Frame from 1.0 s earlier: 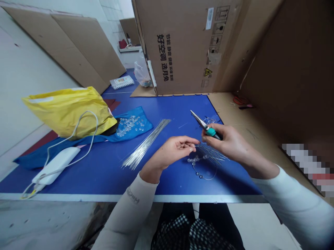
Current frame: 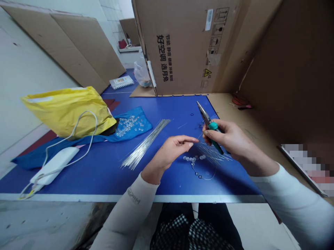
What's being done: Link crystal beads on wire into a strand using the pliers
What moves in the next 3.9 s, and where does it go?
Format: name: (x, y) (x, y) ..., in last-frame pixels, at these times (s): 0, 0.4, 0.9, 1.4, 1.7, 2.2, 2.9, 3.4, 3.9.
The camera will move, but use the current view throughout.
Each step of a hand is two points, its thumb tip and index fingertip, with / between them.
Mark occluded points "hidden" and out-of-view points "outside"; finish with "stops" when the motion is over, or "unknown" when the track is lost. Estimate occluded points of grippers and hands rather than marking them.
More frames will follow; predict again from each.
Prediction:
green-handled needle-nose pliers: (211, 125) (212, 120) (207, 120) (212, 127) (217, 152) (214, 151) (223, 150) (228, 154) (228, 155)
wire strung with crystal beads: (194, 158) (194, 144) (188, 134) (185, 133) (177, 132) (177, 133) (182, 131) (191, 135) (199, 141)
left hand: (193, 145)/(198, 141) (187, 136)/(188, 134) (192, 137)/(195, 135) (192, 136)/(192, 137) (191, 137)/(191, 138) (192, 140)/(194, 140) (196, 145)/(198, 146) (198, 149)/(201, 152) (198, 149)/(202, 153)
right hand: (203, 132)/(205, 133) (204, 127)/(205, 126) (199, 127)/(199, 125) (205, 135)/(204, 135) (214, 157)/(211, 152) (211, 156)/(209, 150) (221, 157)/(222, 150) (226, 161)/(226, 156) (226, 161)/(228, 158)

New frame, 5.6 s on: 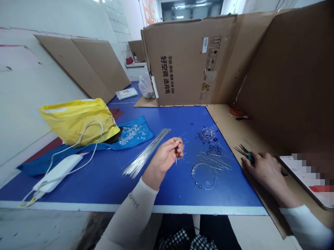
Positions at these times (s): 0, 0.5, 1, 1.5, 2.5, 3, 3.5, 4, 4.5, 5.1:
green-handled needle-nose pliers: (249, 156) (255, 159) stops
wire strung with crystal beads: (180, 147) (184, 149) (183, 165) (181, 168) (184, 166) (188, 160) stops
short metal pin: hidden hidden hidden hidden (220, 152) (200, 153) (195, 150) (192, 148) (188, 146) (188, 147)
left hand: (182, 142)/(180, 142) (184, 147)/(184, 149) (187, 159)/(188, 163) (183, 158)/(185, 162) (188, 150)/(190, 153) (193, 153)/(194, 154) (188, 150)/(189, 150) (189, 148)/(188, 149) (185, 146)/(187, 146) (186, 146)/(188, 148)
right hand: (246, 158)/(249, 157) (225, 160)/(221, 160) (219, 155)/(221, 159) (219, 155)/(221, 159) (227, 154)/(221, 153) (209, 153)/(206, 155) (203, 151)/(202, 154) (197, 148)/(197, 153) (192, 148)/(187, 147) (189, 147)/(188, 149)

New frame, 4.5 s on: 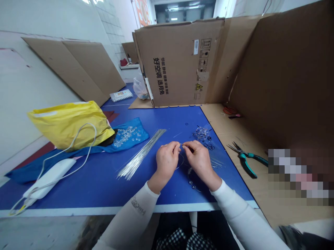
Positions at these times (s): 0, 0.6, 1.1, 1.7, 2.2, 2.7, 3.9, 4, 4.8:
wire strung with crystal beads: (181, 159) (181, 161) (175, 167) (174, 169) (172, 172) (175, 161) (179, 161) (178, 161) (169, 151)
short metal pin: (182, 145) (182, 147) (185, 147) (189, 146) (189, 145) (193, 144) (189, 146) (191, 146) (177, 164)
left hand: (178, 146)/(181, 146) (179, 146)/(182, 147) (176, 141)/(179, 143) (178, 153)/(179, 156) (176, 152)/(177, 156) (172, 148)/(178, 150) (183, 144)/(184, 147) (182, 143)/(183, 146) (164, 132)/(165, 133)
right hand: (185, 147)/(181, 147) (183, 146)/(181, 148) (188, 145)/(188, 147) (193, 143)/(192, 144) (193, 143)/(193, 144) (195, 141)/(195, 143) (192, 143)/(191, 145) (194, 141)/(193, 143) (181, 159)/(180, 162)

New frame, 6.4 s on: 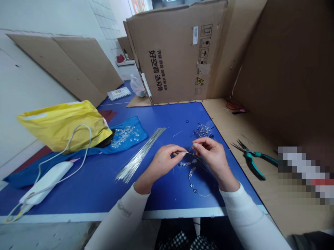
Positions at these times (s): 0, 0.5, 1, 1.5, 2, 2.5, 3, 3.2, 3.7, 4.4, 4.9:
green-handled needle-nose pliers: (250, 154) (250, 154) (250, 154) (250, 154) (248, 154) (252, 155) (211, 161) (210, 160) (209, 161) (208, 162) (205, 165)
wire strung with crystal beads: (186, 163) (188, 167) (190, 171) (186, 165) (186, 164) (182, 159) (181, 163) (181, 163) (180, 164) (180, 163) (182, 160)
left hand: (184, 153)/(190, 154) (185, 154)/(190, 154) (186, 154)/(191, 154) (185, 150)/(185, 153) (183, 149)/(184, 151) (179, 146)/(181, 147) (181, 149)/(182, 150) (181, 149)/(182, 150) (181, 149)/(183, 150) (181, 150)/(184, 152) (186, 153)/(189, 150)
right hand: (193, 144)/(193, 144) (193, 145)/(192, 145) (193, 144)/(193, 147) (207, 141)/(203, 138) (245, 162)/(250, 154) (248, 162)/(243, 156) (208, 166)/(208, 160) (207, 167)/(207, 160) (206, 167)/(208, 163) (205, 168)/(206, 163) (203, 170)/(207, 166)

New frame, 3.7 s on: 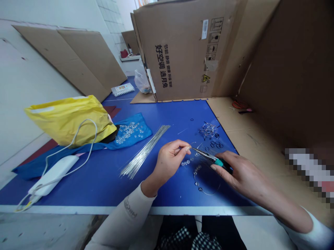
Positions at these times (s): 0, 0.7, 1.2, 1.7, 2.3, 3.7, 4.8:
green-handled needle-nose pliers: (216, 160) (215, 161) (212, 164) (210, 164) (209, 160) stops
wire strung with crystal beads: (186, 162) (187, 161) (189, 158) (187, 161) (193, 172) stops
right hand: (213, 166)/(214, 162) (212, 167)/(213, 162) (210, 169)/(214, 165) (207, 170)/(213, 166) (209, 165)/(211, 156) stops

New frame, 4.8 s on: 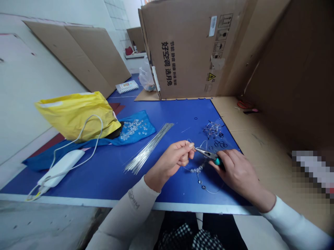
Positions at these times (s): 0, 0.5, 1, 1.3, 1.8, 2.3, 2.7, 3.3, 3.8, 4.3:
wire strung with crystal beads: (196, 169) (197, 150) (197, 158) (197, 157) (194, 156) (191, 151) (188, 146) (189, 149) (190, 151) (190, 156)
left hand: (194, 144)/(192, 151) (196, 150)/(201, 150) (196, 148)/(197, 149) (195, 147)/(196, 148) (194, 149)/(197, 150) (195, 145)/(193, 157) (190, 141)/(191, 148) (191, 143)/(191, 151) (191, 143)/(189, 155) (191, 144)/(190, 156)

